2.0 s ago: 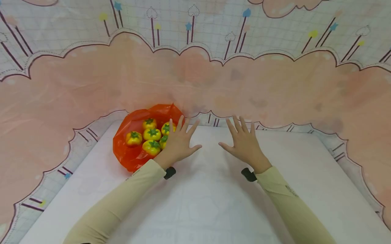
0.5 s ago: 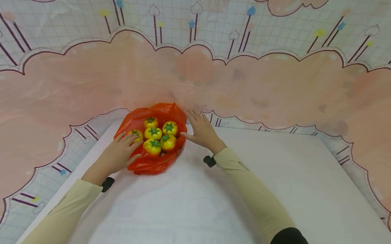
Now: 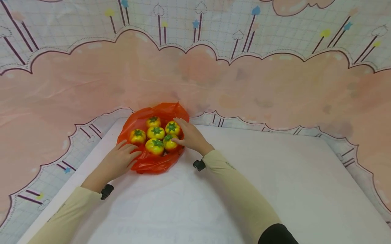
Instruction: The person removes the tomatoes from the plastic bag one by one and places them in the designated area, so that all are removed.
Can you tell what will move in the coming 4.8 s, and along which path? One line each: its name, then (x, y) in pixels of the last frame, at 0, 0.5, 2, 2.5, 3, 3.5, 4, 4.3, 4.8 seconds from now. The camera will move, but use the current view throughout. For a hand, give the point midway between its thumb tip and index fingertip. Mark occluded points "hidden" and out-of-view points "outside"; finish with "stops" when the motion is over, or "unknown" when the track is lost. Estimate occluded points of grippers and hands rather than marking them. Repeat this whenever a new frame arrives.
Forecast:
right hand: (168, 130) (167, 133) (168, 142) (168, 142) (168, 142) (169, 142) (169, 142) (169, 140) (168, 136)

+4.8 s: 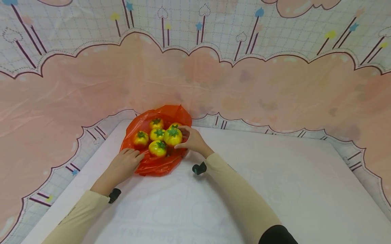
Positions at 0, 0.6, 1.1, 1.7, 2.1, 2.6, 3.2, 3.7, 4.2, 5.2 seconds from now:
yellow tomato with green stem: (173, 137) (177, 134) (189, 132) (215, 127) (231, 126) (246, 131) (252, 134) (253, 137) (256, 140) (257, 143)
right hand: (171, 137) (175, 134) (188, 132) (214, 128) (229, 127) (244, 131) (250, 134) (251, 137) (254, 141) (257, 144)

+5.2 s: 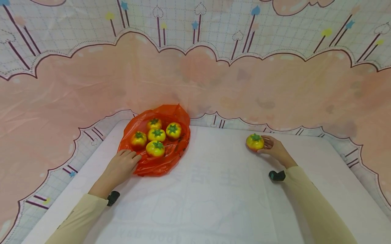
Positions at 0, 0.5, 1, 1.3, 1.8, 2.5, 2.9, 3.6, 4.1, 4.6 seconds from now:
right hand: (255, 143) (254, 142) (257, 139) (259, 137) (260, 131) (250, 122) (242, 119) (219, 118) (199, 121) (187, 125)

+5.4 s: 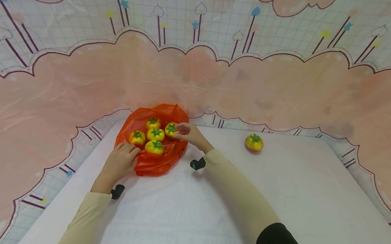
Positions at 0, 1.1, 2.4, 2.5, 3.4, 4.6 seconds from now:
left hand: (136, 155) (138, 158) (139, 161) stops
right hand: (171, 132) (155, 144) (155, 148) (155, 148) (153, 148) (157, 146)

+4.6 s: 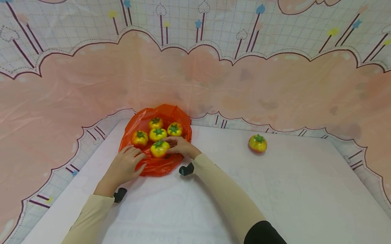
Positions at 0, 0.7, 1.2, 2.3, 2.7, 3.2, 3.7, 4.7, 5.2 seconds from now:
yellow tomato with green stem: (160, 148) (160, 148) (161, 147) (161, 143) (162, 145) (165, 147) (169, 147) (193, 145) (206, 142)
right hand: (160, 146) (159, 146) (159, 144) (160, 141) (161, 143) (163, 145) (168, 145) (193, 145) (206, 141)

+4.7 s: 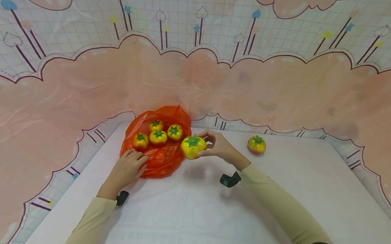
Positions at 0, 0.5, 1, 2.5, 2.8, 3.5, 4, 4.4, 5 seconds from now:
yellow tomato with green stem: (193, 146) (206, 143) (217, 139) (259, 125) (264, 125) (273, 130) (277, 134) (280, 138) (281, 140)
right hand: (193, 146) (206, 142) (217, 138) (259, 124) (263, 124) (273, 129) (277, 133) (280, 136) (282, 139)

